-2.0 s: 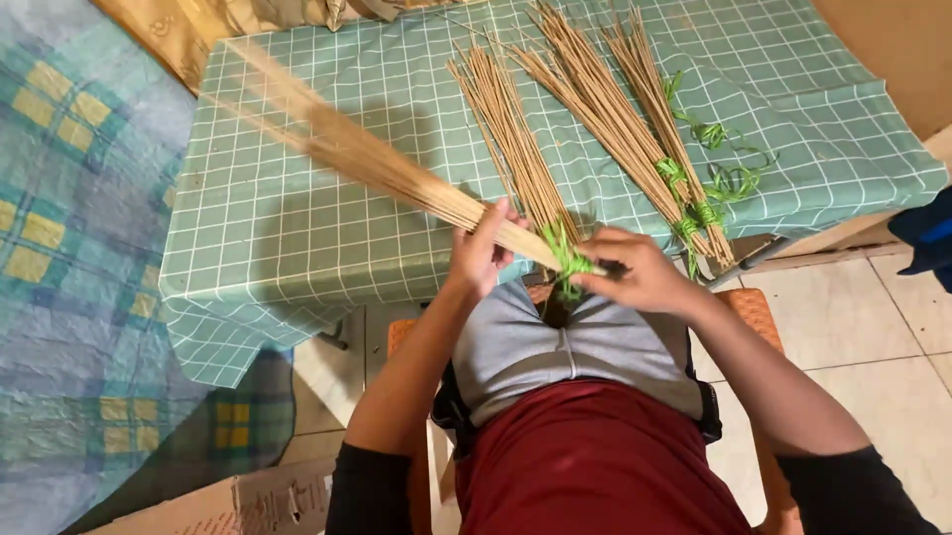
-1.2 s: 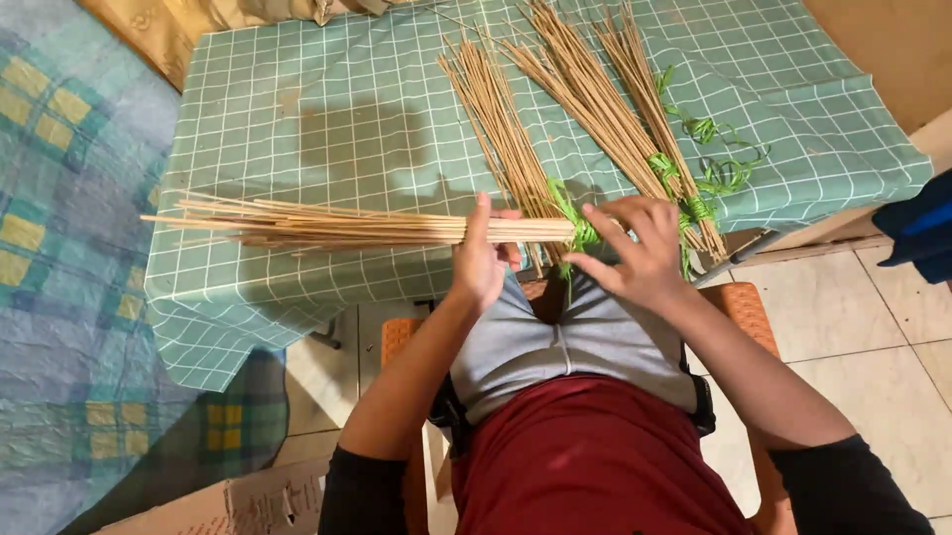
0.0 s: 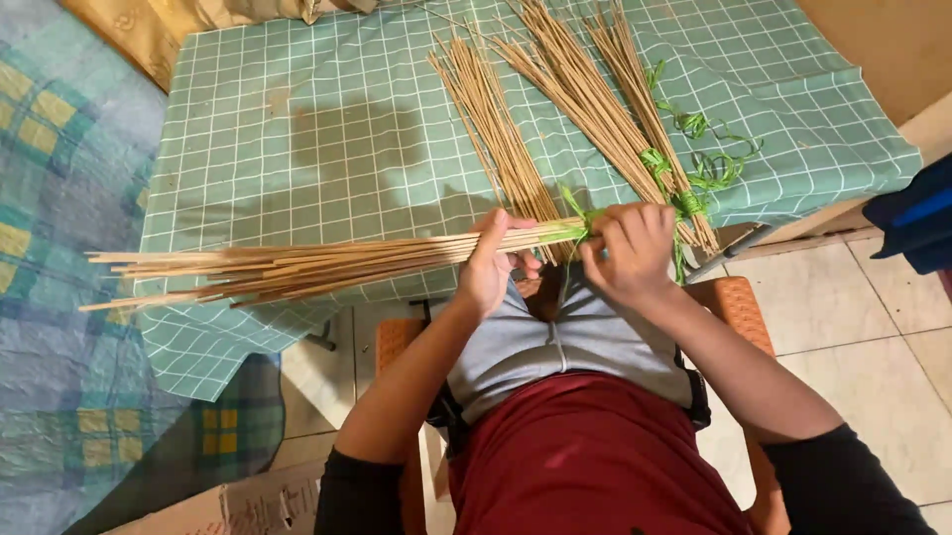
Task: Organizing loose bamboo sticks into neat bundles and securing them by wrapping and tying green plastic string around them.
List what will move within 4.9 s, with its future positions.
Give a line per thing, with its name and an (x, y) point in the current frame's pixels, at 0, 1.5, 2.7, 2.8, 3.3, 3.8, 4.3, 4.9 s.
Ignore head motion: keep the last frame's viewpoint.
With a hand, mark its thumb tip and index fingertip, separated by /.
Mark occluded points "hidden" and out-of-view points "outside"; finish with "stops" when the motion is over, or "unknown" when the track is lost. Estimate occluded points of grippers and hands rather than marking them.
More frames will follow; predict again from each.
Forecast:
bundle of bamboo sticks: (364, 257) (380, 253) (393, 228) (388, 227) (386, 235) (381, 235) (375, 227) (367, 236)
green plastic string: (580, 224) (590, 207) (591, 224) (595, 230) (602, 235) (616, 235) (668, 204) (745, 76)
left hand: (501, 215)/(535, 222) (480, 204)/(514, 211) (474, 201)/(501, 217) (476, 204)/(503, 218) (495, 211)/(517, 224) (488, 210)/(510, 222) (462, 199)/(480, 211) (486, 214)/(505, 231)
right hand: (603, 232)/(600, 233) (577, 238)/(578, 234) (635, 200)/(646, 150) (653, 195)/(655, 144) (594, 248)/(580, 214) (596, 252)/(595, 219) (634, 215)/(644, 184) (720, 99)/(731, 83)

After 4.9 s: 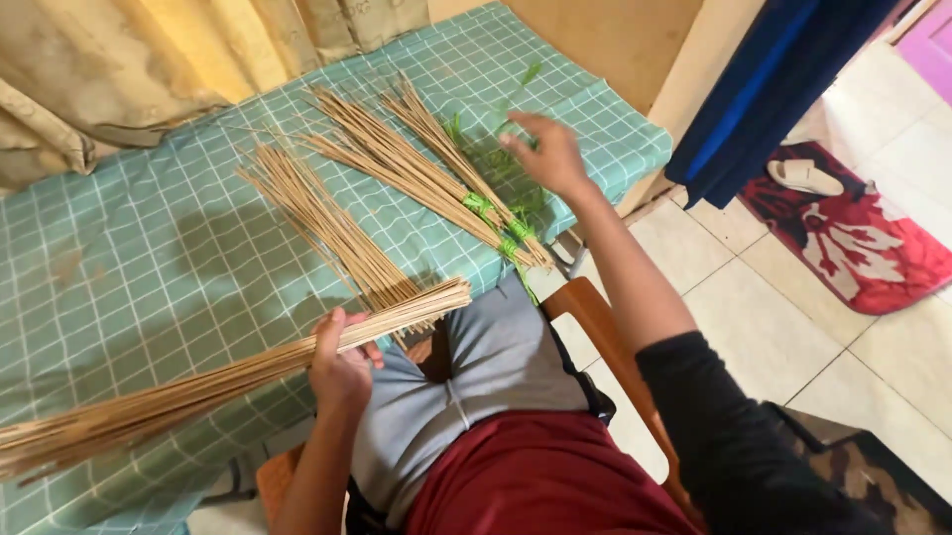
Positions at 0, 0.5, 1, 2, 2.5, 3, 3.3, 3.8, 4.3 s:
bundle of bamboo sticks: (201, 392) (203, 372) (244, 229) (352, 230) hidden hidden hidden hidden hidden
green plastic string: (509, 119) (498, 175) (498, 175) hidden hidden hidden hidden hidden hidden
bundle of bamboo sticks: (419, 193) (419, 193) (419, 193) (422, 187) (377, 159) (214, 349) (233, 384) (209, 433) (213, 441)
green plastic string: (509, 248) (509, 248) (509, 248) (490, 247) (480, 247) (446, 336) (422, 305) stops
left hand: (335, 312)/(364, 318) (364, 310)/(384, 315) (338, 297)/(345, 283) (338, 304)/(344, 305) (342, 305)/(346, 305) (390, 318)/(411, 315) (370, 305)/(395, 303) (387, 309)/(404, 308) (382, 314)/(402, 313)
right hand: (502, 140)/(506, 124) (421, 369)/(386, 303) (412, 299)/(378, 253) (483, 246)/(500, 223) (463, 246)/(483, 239) (424, 339)/(429, 320) (421, 322)/(426, 295) (428, 307)/(425, 307) (428, 307)/(426, 302)

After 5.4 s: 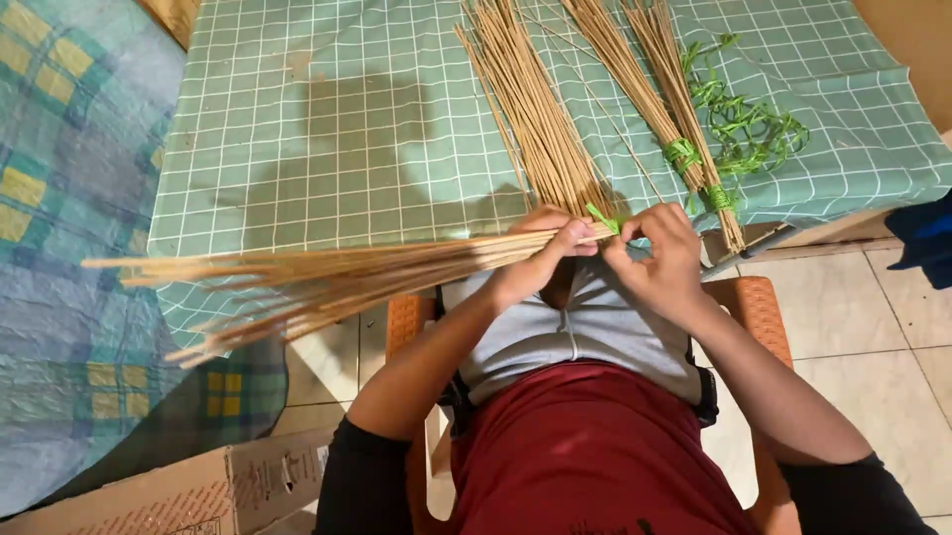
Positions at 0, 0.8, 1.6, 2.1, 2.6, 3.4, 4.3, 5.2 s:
bundle of bamboo sticks: (387, 269) (384, 293) (400, 248) (405, 235) (428, 219) (411, 212) (390, 213) (387, 216)
green plastic string: (605, 221) (613, 219) (615, 211) (603, 201) (602, 213) (617, 244) (659, 237) (745, 106)
left hand: (580, 225)/(592, 230) (581, 222)/(593, 227) (543, 202)/(566, 216) (515, 189)/(544, 209) (518, 192)/(545, 213) (547, 201)/(564, 223) (535, 202)/(547, 217) (503, 191)/(517, 207)
right hand: (617, 234)/(628, 242) (638, 223)/(627, 212) (625, 248)/(613, 248) (613, 264)/(605, 245) (681, 215)/(633, 178) (610, 258)/(607, 225) (628, 240)/(633, 219) (842, 65)/(829, 43)

